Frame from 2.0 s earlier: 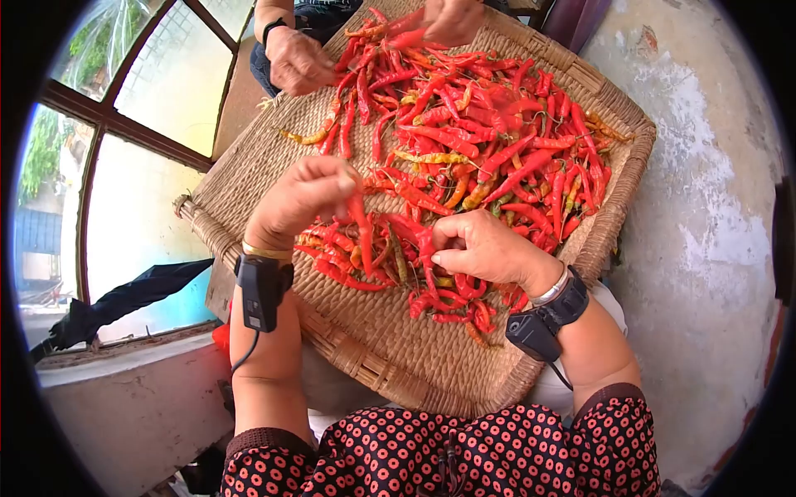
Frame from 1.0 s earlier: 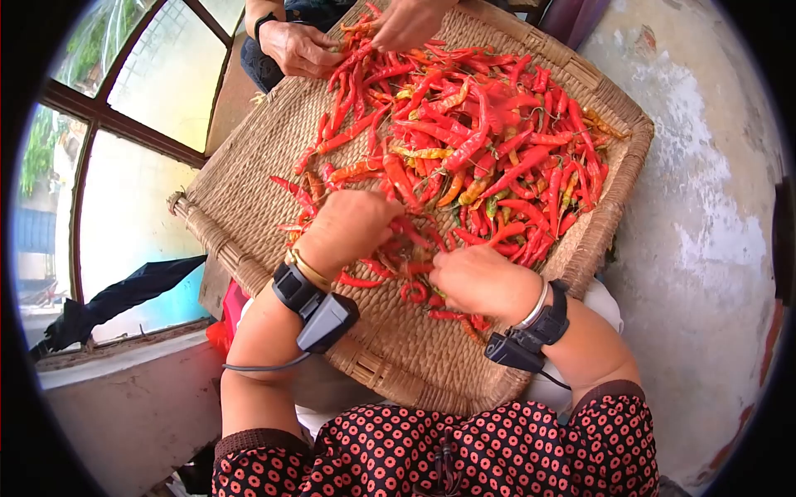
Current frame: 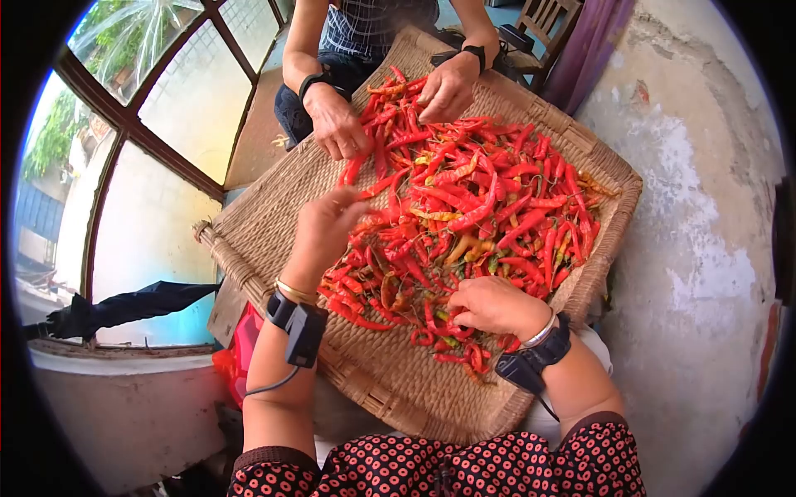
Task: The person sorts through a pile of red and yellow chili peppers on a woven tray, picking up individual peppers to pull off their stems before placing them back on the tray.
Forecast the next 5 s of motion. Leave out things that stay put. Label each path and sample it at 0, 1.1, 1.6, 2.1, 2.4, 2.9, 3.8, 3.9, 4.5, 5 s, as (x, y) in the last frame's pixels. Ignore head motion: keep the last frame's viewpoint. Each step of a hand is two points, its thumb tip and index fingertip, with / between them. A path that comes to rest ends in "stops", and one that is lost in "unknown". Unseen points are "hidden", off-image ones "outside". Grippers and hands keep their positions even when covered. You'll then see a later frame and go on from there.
yellow chili pepper: hidden hidden hidden hidden (469, 274) (456, 234) (431, 226) (431, 226) (431, 226) hidden
left hand: (365, 212)/(358, 206) (450, 303)/(449, 295) (437, 269)/(436, 262) (471, 249)/(475, 226) (460, 247)/(448, 230) (398, 222)/(404, 225) (405, 284)/(415, 270) (409, 285)/(416, 278) (432, 278)/(439, 260) (453, 245)/(456, 229)
right hand: (460, 322)/(456, 310) (463, 268)/(456, 264) (487, 261)/(489, 260) (494, 268)/(496, 266) (495, 268)/(495, 261) (477, 242)/(474, 236) (450, 309)/(450, 300) (454, 283)/(450, 277) (455, 269)/(447, 269) (455, 263)/(453, 245)

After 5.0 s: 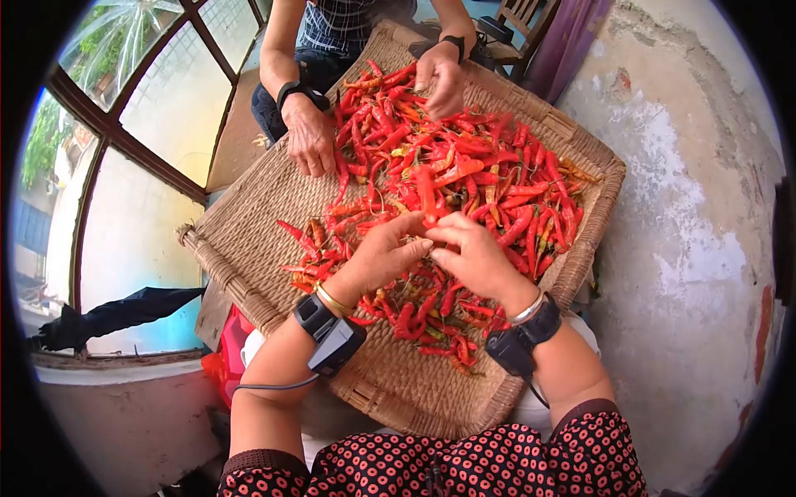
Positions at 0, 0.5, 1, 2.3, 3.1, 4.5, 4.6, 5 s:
tapered red chili pepper: hidden hidden (443, 242) (368, 181) (336, 185) hidden hidden hidden
left hand: (430, 235)/(434, 219) (352, 191)/(359, 196) (393, 239)/(400, 231) (380, 199)/(381, 212) (411, 215)/(414, 223) (400, 231)/(401, 220) (398, 224)/(396, 218) (335, 210)/(326, 175)
right hand: (434, 253)/(431, 235) (476, 225)/(474, 209) (460, 245)/(456, 239) (436, 246)/(431, 243) (429, 270)/(426, 250) (466, 298)/(471, 291) (467, 292)/(472, 288) (442, 280)/(458, 277)

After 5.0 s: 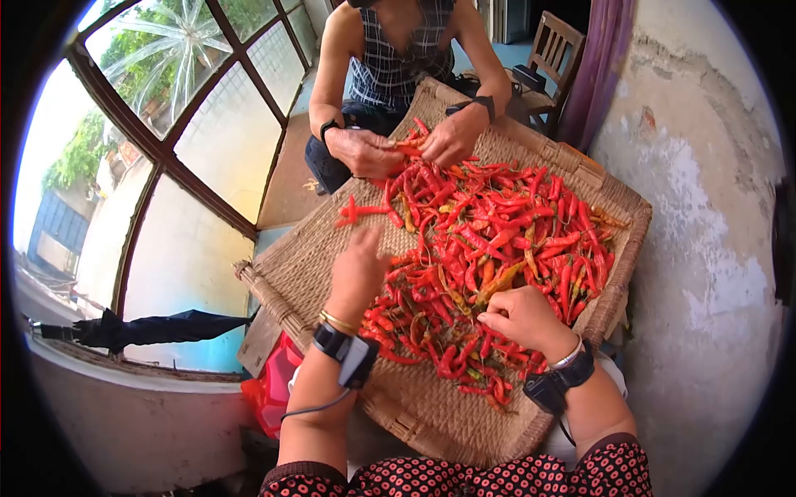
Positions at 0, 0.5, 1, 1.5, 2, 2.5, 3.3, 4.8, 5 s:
straight red chili pepper: (351, 211) (347, 250) (347, 250) (347, 250) (347, 250) (347, 250) hidden hidden hidden
small green chili pepper: hidden (469, 313) (370, 233) (370, 233) hidden hidden hidden hidden hidden
yellow-orange chili pepper: hidden hidden hidden (497, 284) (438, 242) (388, 238) (388, 238) hidden hidden
curved orange-red chili pepper: hidden hidden hidden hidden hidden hidden hidden (401, 248) (349, 227)
curved red chili pepper: hidden hidden hidden hidden hidden hidden hidden (412, 293) (378, 246)
left hand: (389, 259)/(382, 228) (469, 325)/(470, 312) (442, 292)/(447, 272) (482, 319)/(493, 297) (431, 267)/(430, 257) (444, 315)/(447, 299) (409, 304)/(403, 309) (403, 261)/(407, 281) (363, 238)/(362, 254)
right hand: (482, 324)/(496, 322) (505, 300)/(494, 311) (541, 293)/(546, 280) (507, 303)/(504, 289) (504, 316)/(504, 299) (522, 344)/(521, 336) (489, 328)/(494, 312) (495, 340)/(500, 334) (487, 316)/(491, 317)

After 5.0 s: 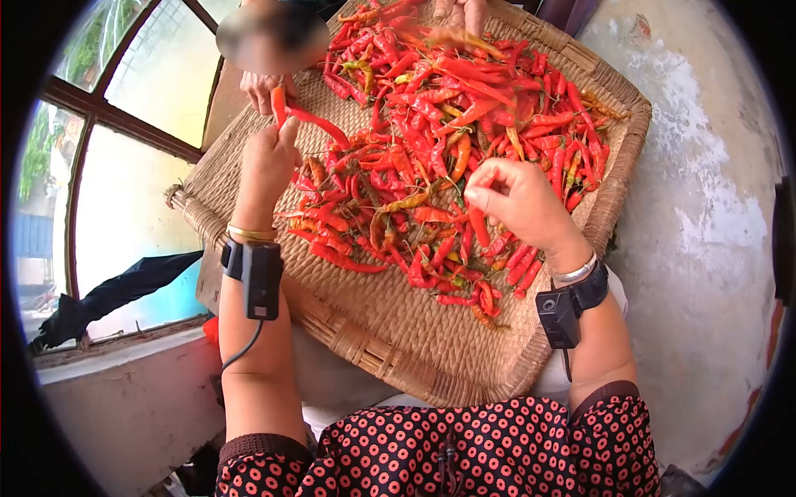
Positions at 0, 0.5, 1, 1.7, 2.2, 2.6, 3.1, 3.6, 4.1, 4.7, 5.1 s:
curved orange-red chili pepper: (279, 106) (293, 123) (293, 123) (293, 123) hidden hidden hidden hidden hidden hidden hidden
short red chili pepper: (478, 224) (441, 216) hidden hidden hidden hidden hidden hidden hidden hidden hidden
thin yellow-orange chili pepper: (404, 203) (404, 203) (404, 203) (404, 203) (404, 203) (427, 189) (316, 108) stops
left hand: (297, 115)/(299, 138) (415, 206)/(417, 172) (377, 177)/(377, 153) (427, 231)/(431, 222) (363, 170)/(362, 159) (393, 210)/(388, 198) (436, 228)/(449, 190) (348, 229)/(354, 220) (360, 279)/(362, 267) (324, 136)/(315, 122) (408, 213)/(407, 205)
right hand: (468, 201)/(473, 204) (456, 191)/(446, 191) (435, 274)/(424, 248) (428, 237)/(440, 238) (441, 258)/(441, 238) (445, 207)/(438, 206) (444, 206)/(432, 207) (443, 195)/(431, 192) (444, 200)/(433, 196) (454, 179)/(442, 177) (517, 132)/(506, 126)

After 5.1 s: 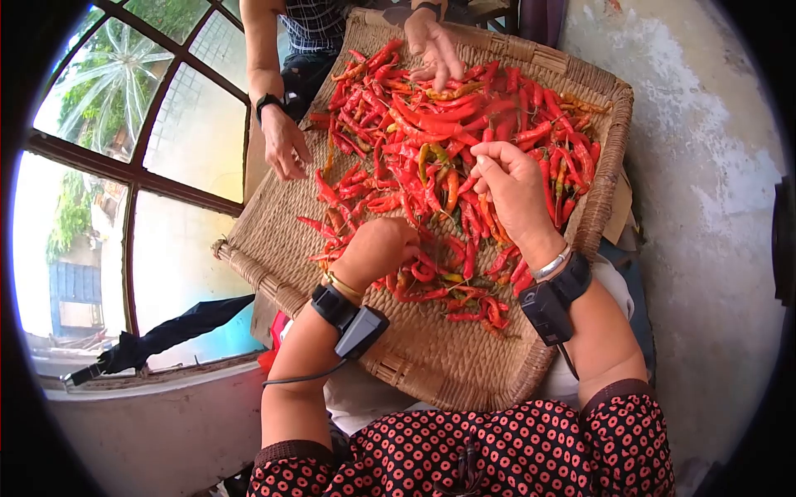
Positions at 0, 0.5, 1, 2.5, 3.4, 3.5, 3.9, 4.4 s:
yellow-green chili pepper: hidden hidden (385, 184) (280, 178) (310, 184) (310, 184) (310, 184) hidden
wrinkled red chili pepper: hidden hidden hidden (416, 240) (387, 196) (341, 163) (317, 187) hidden
left hand: (410, 246)/(409, 239) (437, 160)/(444, 118) (407, 191)/(414, 179) (298, 174)/(304, 180) (375, 225)/(381, 224) (342, 199)/(346, 197) (399, 222)/(398, 209) (435, 251)/(435, 246)
right hand: (477, 162)/(468, 158) (489, 152)/(484, 139) (456, 182)/(457, 158) (432, 208)/(430, 221) (454, 171)/(454, 171) (481, 159)/(488, 146) (492, 182)/(496, 172) (439, 194)/(435, 204)

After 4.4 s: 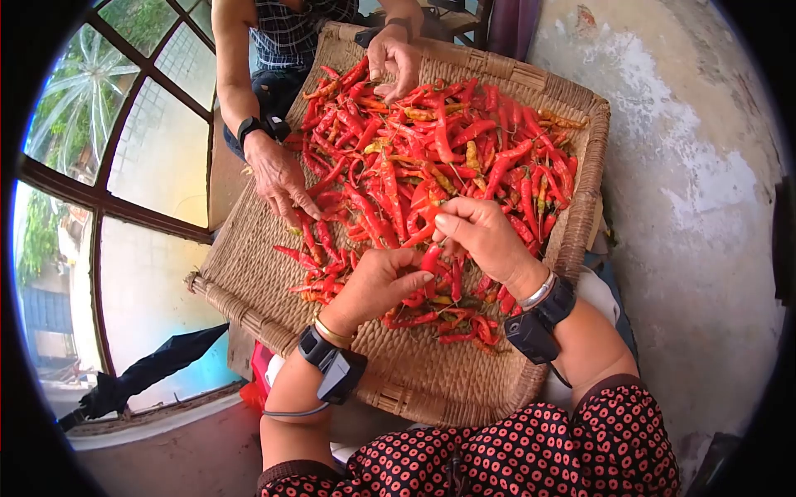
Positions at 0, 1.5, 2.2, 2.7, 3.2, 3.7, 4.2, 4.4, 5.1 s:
glossy red chili pepper: hidden hidden hidden (403, 249) (349, 238) hidden hidden hidden hidden
left hand: (429, 277)/(428, 271) (413, 254)/(420, 243) (379, 230)/(386, 221) (407, 248)/(418, 234) (350, 264)/(352, 217) (372, 231)/(363, 202) (383, 257)/(368, 222) (381, 263)/(378, 266) (384, 248)/(389, 256)
right hand: (435, 221)/(429, 230) (417, 259)/(404, 243) (459, 213)/(461, 205) (415, 274)/(396, 225) (455, 206)/(453, 179) (428, 210)/(428, 149) (400, 255)/(385, 233) (403, 288)/(388, 268) (409, 293)/(398, 261)

